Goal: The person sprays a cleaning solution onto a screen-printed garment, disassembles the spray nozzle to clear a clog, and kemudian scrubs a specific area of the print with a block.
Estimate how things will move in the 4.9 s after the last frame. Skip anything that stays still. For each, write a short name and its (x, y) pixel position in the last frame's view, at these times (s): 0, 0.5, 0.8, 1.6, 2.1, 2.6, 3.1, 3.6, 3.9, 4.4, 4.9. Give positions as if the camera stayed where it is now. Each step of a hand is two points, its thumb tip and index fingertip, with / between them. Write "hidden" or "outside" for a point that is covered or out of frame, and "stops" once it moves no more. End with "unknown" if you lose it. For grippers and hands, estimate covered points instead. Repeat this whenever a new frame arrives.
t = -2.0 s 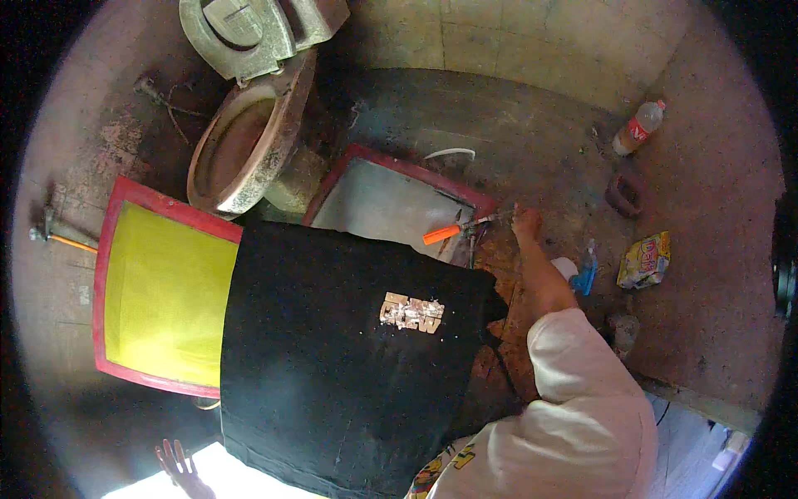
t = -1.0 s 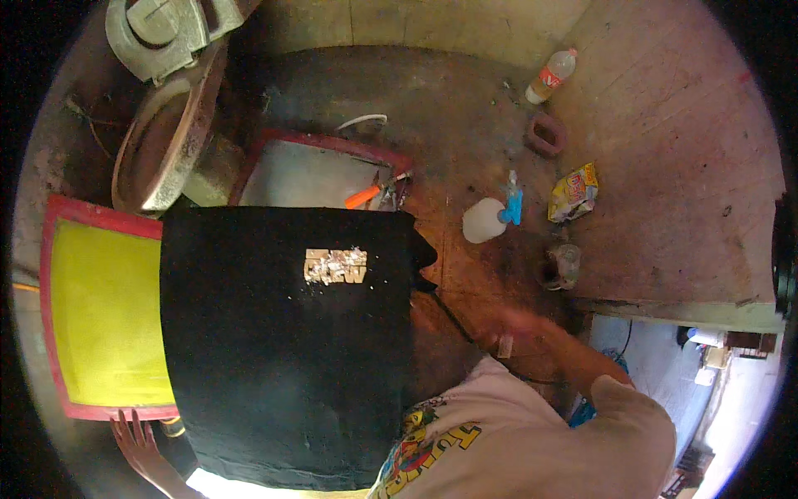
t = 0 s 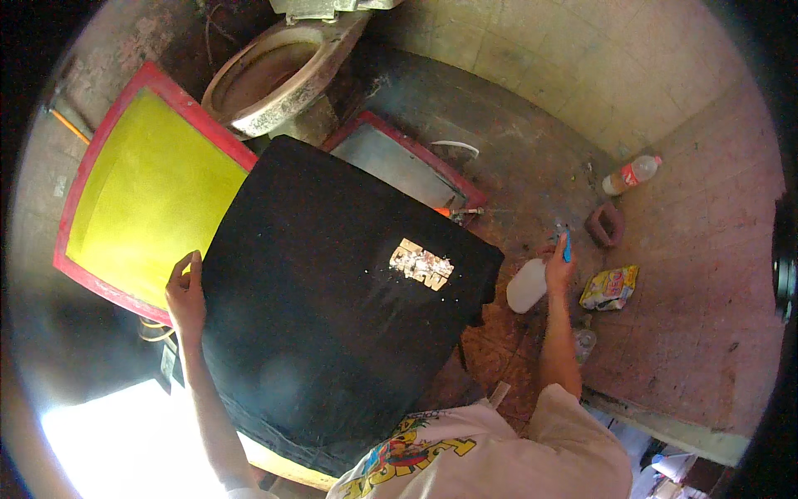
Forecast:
white spray bottle with blue trigger head: (534, 279) (515, 354) (471, 406) (469, 387) (466, 380) (471, 375) (466, 373) (463, 379) (462, 385) (439, 388) (426, 386)
left hand: (193, 255)/(189, 254) (358, 343)/(342, 309) (533, 402)/(497, 327) (534, 384)/(494, 325) (539, 379)/(494, 321) (546, 378)/(502, 320) (549, 367)/(502, 308) (553, 372)/(511, 316) (551, 377)/(506, 319) (544, 377)/(498, 321) (540, 363)/(493, 314)
right hand: (558, 238)/(550, 240) (548, 293)/(535, 279) (509, 326)/(498, 295) (476, 291)/(471, 255) (475, 285)/(465, 259) (480, 281)/(478, 252) (472, 270)/(466, 243) (471, 272)/(468, 247) (468, 282)/(465, 255) (456, 286)/(450, 253) (439, 274)/(436, 245)

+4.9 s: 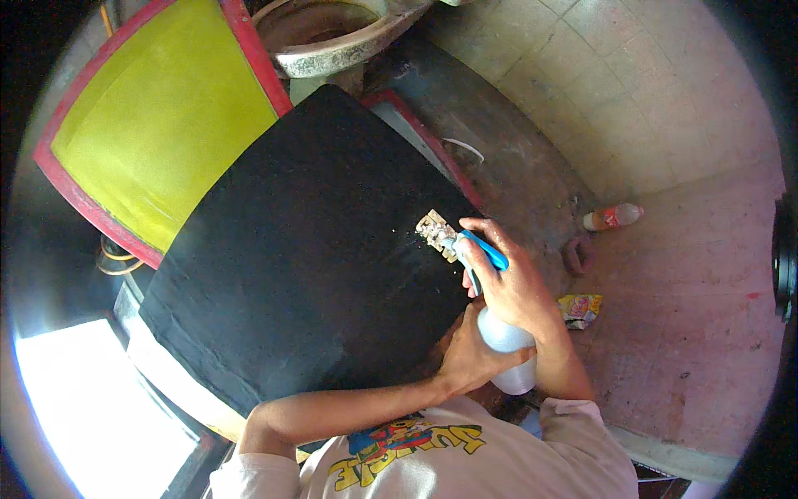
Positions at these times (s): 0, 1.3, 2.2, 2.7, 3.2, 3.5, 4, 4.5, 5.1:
white spray bottle with blue trigger head: (503, 323) (507, 311) (515, 319) (517, 330) (509, 335) (510, 327) (560, 310) (563, 288) (555, 293)
left hand: (528, 350)/(487, 301) (540, 330)/(490, 284) (545, 344)/(501, 296) (542, 359)/(506, 310) (538, 369)/(498, 319) (529, 365)/(491, 309) (510, 369)/(500, 312) (175, 182)/(175, 170) (192, 141)/(188, 128)
right hand: (464, 249)/(462, 224) (463, 222)/(464, 200) (485, 238)/(480, 216) (492, 257)/(492, 233) (483, 272)/(485, 239) (495, 285)/(501, 249) (580, 305)/(581, 299) (582, 290)/(587, 297) (459, 381)/(469, 380)

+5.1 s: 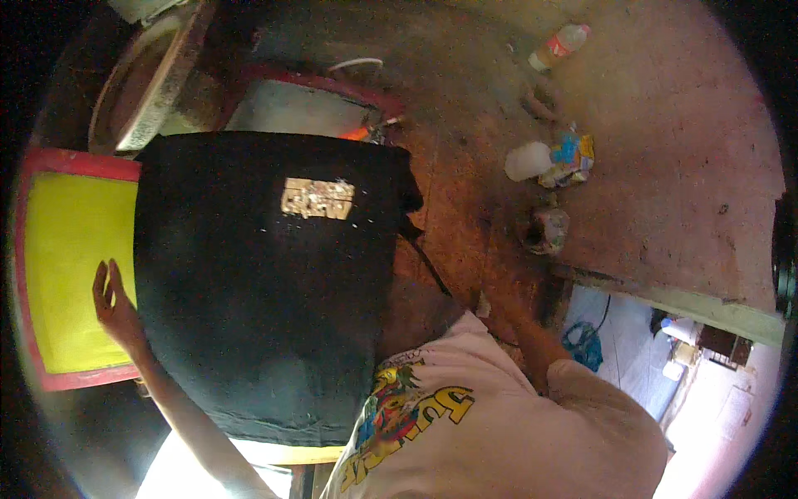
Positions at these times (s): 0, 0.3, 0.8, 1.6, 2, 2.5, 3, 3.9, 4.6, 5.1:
wooden block scrub brush: (484, 304) (473, 285) (402, 164) (289, 213) (295, 207) (273, 203) (284, 214) (273, 195) (267, 199) (279, 216)
left hand: (111, 273)/(103, 264) (140, 241)/(140, 248) (148, 246)/(147, 259) stops
right hand: (486, 288)/(496, 282) (481, 302)/(491, 297) (437, 172)/(450, 157) (343, 220)/(330, 200) (346, 219)/(335, 198) (330, 211)/(319, 191) (338, 219)/(324, 202) (349, 193)/(333, 174) (331, 206)/(320, 186) (337, 217)/(326, 200)

